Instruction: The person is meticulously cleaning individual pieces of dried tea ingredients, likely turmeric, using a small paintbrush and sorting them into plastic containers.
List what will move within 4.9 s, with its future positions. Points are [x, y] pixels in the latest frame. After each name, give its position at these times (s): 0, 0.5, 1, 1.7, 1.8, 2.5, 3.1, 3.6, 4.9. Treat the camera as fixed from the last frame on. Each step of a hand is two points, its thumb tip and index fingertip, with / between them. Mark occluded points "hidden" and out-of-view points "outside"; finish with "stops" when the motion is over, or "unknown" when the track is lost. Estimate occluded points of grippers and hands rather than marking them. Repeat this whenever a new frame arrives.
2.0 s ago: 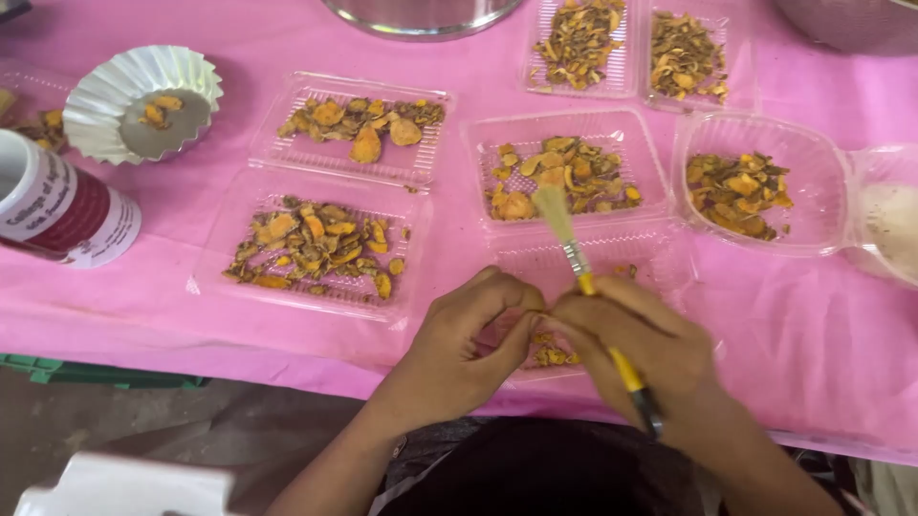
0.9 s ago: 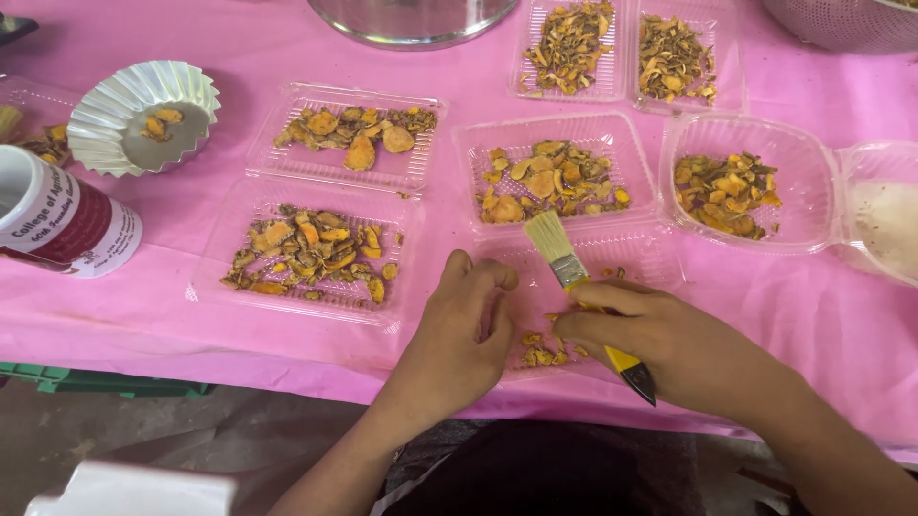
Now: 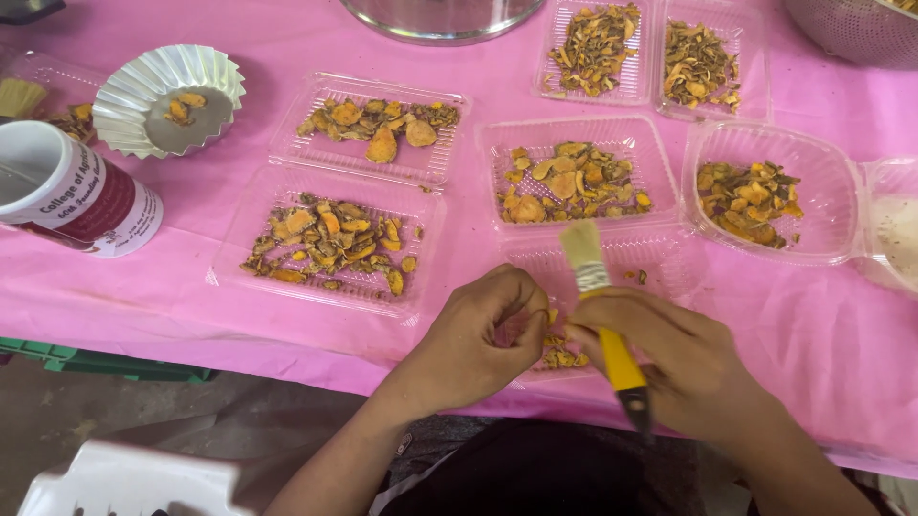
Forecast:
small yellow-handled paintbrush: [605, 318] [640, 394] [647, 398] [659, 324] [665, 321] [736, 406] [691, 429] [675, 311] [717, 292]
small dried turmeric piece: [552, 314] hidden hidden [602, 333] [609, 332] [590, 311] [583, 307] [613, 300] hidden
left hand: [532, 330]/[534, 333] [569, 310]/[563, 319] [579, 329]/[577, 323] [597, 321]/[592, 346] [601, 324]/[598, 348] [587, 324]/[584, 336] [580, 320]/[576, 331] [595, 340]/[613, 312] [538, 312]/[543, 298]
right hand: [568, 345]/[577, 320] [655, 410]/[647, 362] [656, 406]/[642, 369] [617, 338]/[614, 324] [621, 337]/[622, 324] [732, 431]/[739, 358] [724, 456]/[682, 412] [607, 325]/[617, 307] [673, 327]/[664, 318]

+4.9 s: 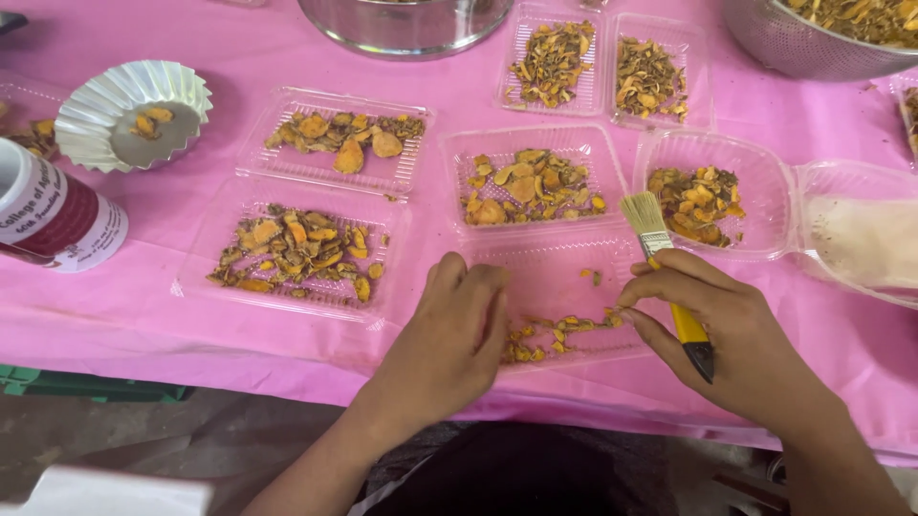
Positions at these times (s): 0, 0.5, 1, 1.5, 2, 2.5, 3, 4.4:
small yellow-handled paintbrush: [670, 284] [650, 290] [650, 289] [659, 290] [641, 284] [610, 285] [680, 337] [600, 312]
small dried turmeric piece: hidden hidden hidden hidden [578, 295] [550, 279] [538, 279] hidden
left hand: [505, 308]/[510, 295] [524, 317]/[527, 308] [559, 312]/[560, 324] [535, 302]/[538, 307] [573, 305]/[581, 314] [553, 299]/[542, 307] [527, 311]/[526, 311] [548, 310]/[546, 324]
right hand: [632, 318]/[623, 310] [627, 329]/[604, 323] [612, 320]/[579, 302] [706, 354]/[624, 319] [587, 303]/[585, 295] [572, 295]/[558, 282] [675, 379]/[651, 296] [563, 315]/[569, 294]

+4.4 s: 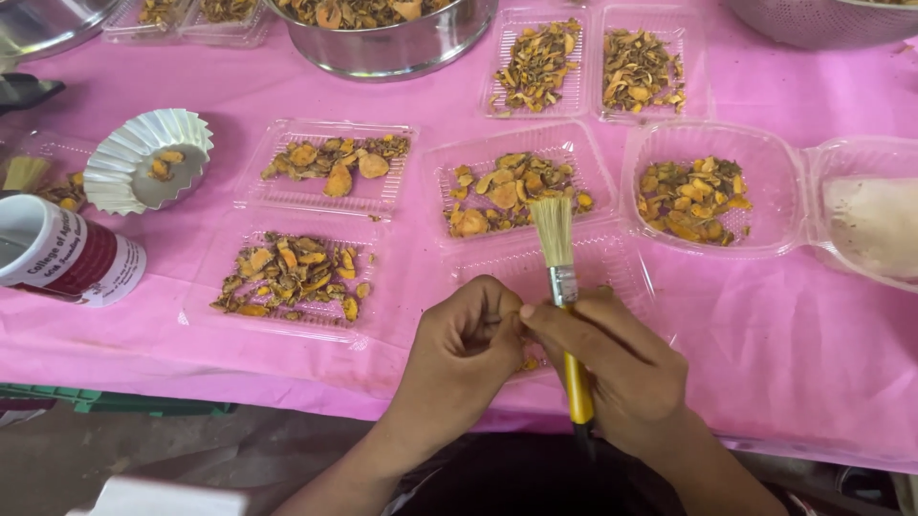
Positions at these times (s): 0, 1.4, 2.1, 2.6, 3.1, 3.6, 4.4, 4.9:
small yellow-handled paintbrush: [568, 325] [647, 381] [790, 171] [583, 312] [562, 318] [542, 316] [545, 421] [593, 371]
clear rectangular clamshell container with turmeric slices: [532, 238] [532, 238] [532, 238] [517, 252] [508, 248] stops
left hand: [523, 324]/[517, 339] [521, 319]/[521, 329] [484, 323]/[489, 321] [445, 347]/[484, 310] [483, 343]/[495, 330] [471, 339]/[464, 346] [478, 346]/[490, 340] [470, 342]/[463, 352]
right hand: [533, 329]/[534, 308] [628, 373]/[605, 350] [737, 174]/[739, 174] [577, 355]/[546, 362] [522, 331]/[512, 322] [496, 326]/[490, 310] [558, 430]/[532, 376] [552, 361]/[545, 337]

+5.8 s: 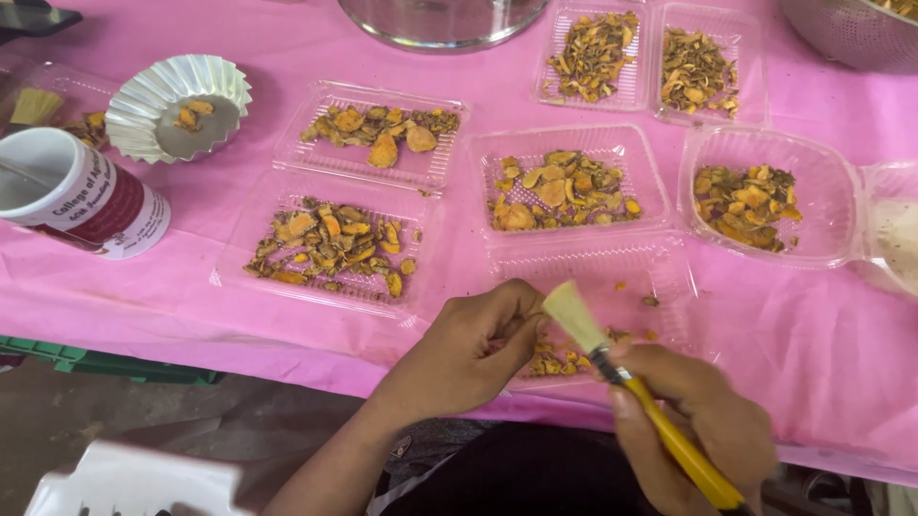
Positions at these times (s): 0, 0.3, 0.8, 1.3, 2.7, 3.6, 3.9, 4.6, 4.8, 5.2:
small yellow-handled paintbrush: [640, 394] [640, 403] [638, 340] [872, 146] [613, 324] [685, 402] [696, 376] [670, 392] [674, 373] [660, 333]
small dried turmeric piece: [539, 311] [541, 313] [559, 313] [787, 143] hidden hidden hidden hidden hidden hidden
thin dried turmeric sliver: hidden hidden hidden hidden [557, 326] [555, 315] [552, 305] [556, 310] [563, 314] hidden
left hand: [544, 327]/[539, 337] [543, 323]/[544, 333] [542, 324]/[543, 338] [515, 295]/[523, 300] [552, 341]/[555, 338] [542, 325]/[532, 339] [538, 322]/[528, 336] [535, 322]/[535, 337] [542, 326]/[543, 340] [547, 332]/[553, 323]
right hand: [626, 392]/[626, 352] [620, 384]/[604, 369] [568, 341]/[575, 306] [787, 147]/[806, 145] [575, 332]/[568, 331] [654, 387]/[638, 357] [669, 357]/[655, 317] [643, 379]/[642, 360] [639, 352]/[613, 342] [616, 319]/[602, 314]

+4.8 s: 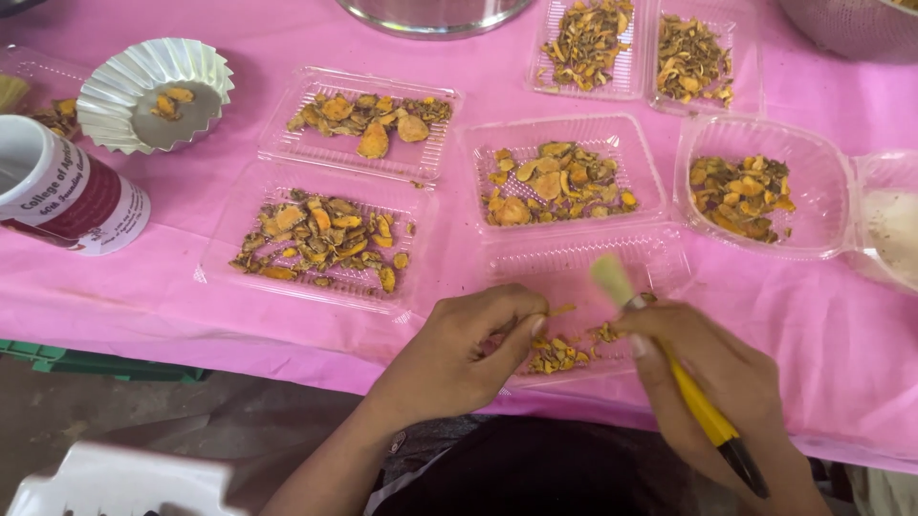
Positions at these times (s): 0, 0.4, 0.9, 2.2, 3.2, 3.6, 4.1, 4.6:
small yellow-handled paintbrush: [673, 365] [658, 325] [765, 271] [617, 309] [612, 422] [690, 398] [716, 378] [727, 380]
clear rectangular clamshell container with turmeric slices: [574, 229] [574, 229] [577, 228] [576, 244] [594, 243] [580, 237] [565, 232] [558, 223]
left hand: [540, 320]/[541, 334] [545, 326]/[551, 317] [512, 309]/[539, 282] [530, 325]/[542, 321] [523, 314]/[520, 330] [520, 312]/[516, 318] [507, 265]/[512, 272] [533, 313]/[524, 338]
right hand: [637, 345]/[611, 335] [613, 311]/[599, 307] [694, 236]/[708, 266] [561, 331]/[559, 319] [605, 410]/[589, 371] [689, 388]/[667, 357] [689, 365]/[670, 370] [683, 362]/[679, 325]

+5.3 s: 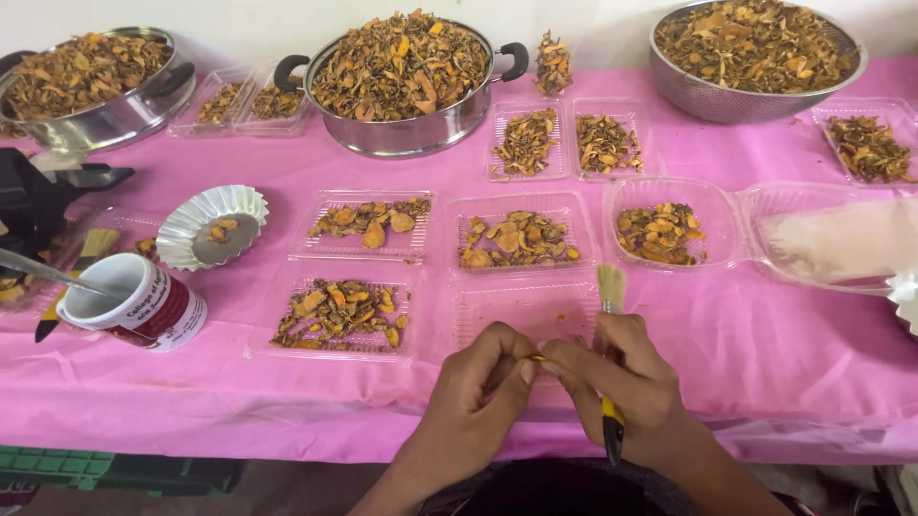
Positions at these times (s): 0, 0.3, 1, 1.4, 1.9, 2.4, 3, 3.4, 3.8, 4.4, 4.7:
small yellow-handled paintbrush: [612, 361] [607, 353] [631, 386] [625, 359] [668, 395] [721, 324] [676, 359] [718, 352] [700, 351] [685, 373] [692, 364]
clear rectangular clamshell container with turmeric slices: [525, 274] [525, 274] [525, 274] [525, 274] [525, 274] [525, 274] [541, 266] [542, 262] [557, 276] stops
small dried turmeric piece: [538, 358] [540, 348] [520, 321] [512, 307] hidden hidden hidden hidden hidden hidden hidden
left hand: [532, 365]/[531, 374] [530, 360]/[535, 364] [518, 325]/[524, 337] [514, 310]/[518, 324] [641, 212]/[643, 225] [557, 212]/[556, 220] [487, 317]/[454, 285] [474, 336]/[460, 288] [519, 345]/[515, 359] [518, 356]/[516, 373] [590, 362]/[572, 371]
right hand: [552, 356]/[547, 341] [552, 350]/[545, 343] [650, 396]/[593, 365] [637, 367]/[586, 337] [651, 395]/[626, 377] [719, 320]/[699, 302] [660, 365]/[638, 350] [722, 365]/[684, 343] [699, 352]/[691, 331] [682, 369]/[678, 348] [689, 362]/[688, 337]

